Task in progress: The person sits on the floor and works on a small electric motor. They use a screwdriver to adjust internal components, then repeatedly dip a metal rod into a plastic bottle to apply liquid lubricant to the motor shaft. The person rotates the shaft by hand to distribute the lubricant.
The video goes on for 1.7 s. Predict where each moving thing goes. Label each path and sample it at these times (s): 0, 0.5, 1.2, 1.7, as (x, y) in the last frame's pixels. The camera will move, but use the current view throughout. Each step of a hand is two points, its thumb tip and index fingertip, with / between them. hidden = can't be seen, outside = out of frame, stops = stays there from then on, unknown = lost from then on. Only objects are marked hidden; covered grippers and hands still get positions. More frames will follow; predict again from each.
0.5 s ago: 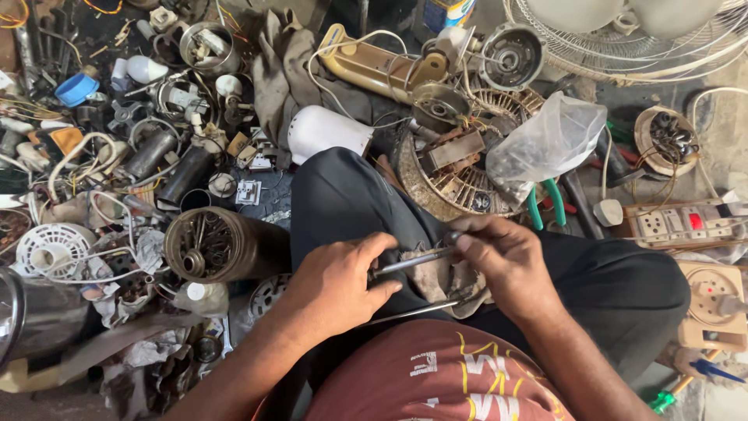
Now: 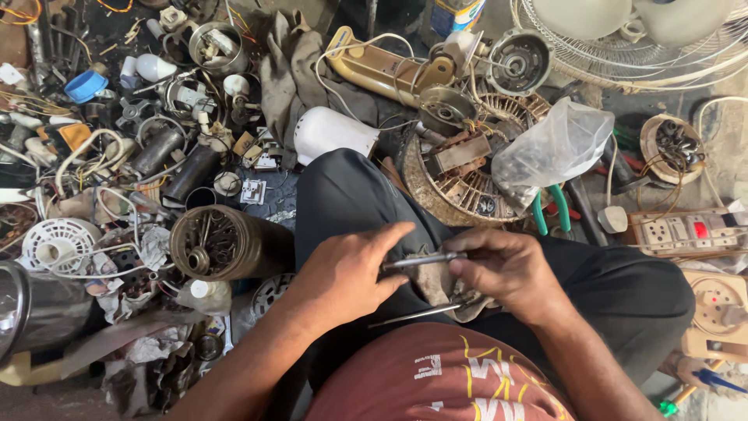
thick metal rod: (423, 260) (464, 242) (515, 159) (553, 96)
motor rotor with steel shaft: (437, 310) (437, 310) (360, 216) (353, 203)
left hand: (406, 282)/(410, 226) (450, 300)/(440, 180) (372, 183)/(370, 187) (331, 158)/(348, 165)
right hand: (457, 267)/(452, 249) (439, 263)/(436, 248) (445, 253)/(436, 247) (528, 126)/(522, 117)

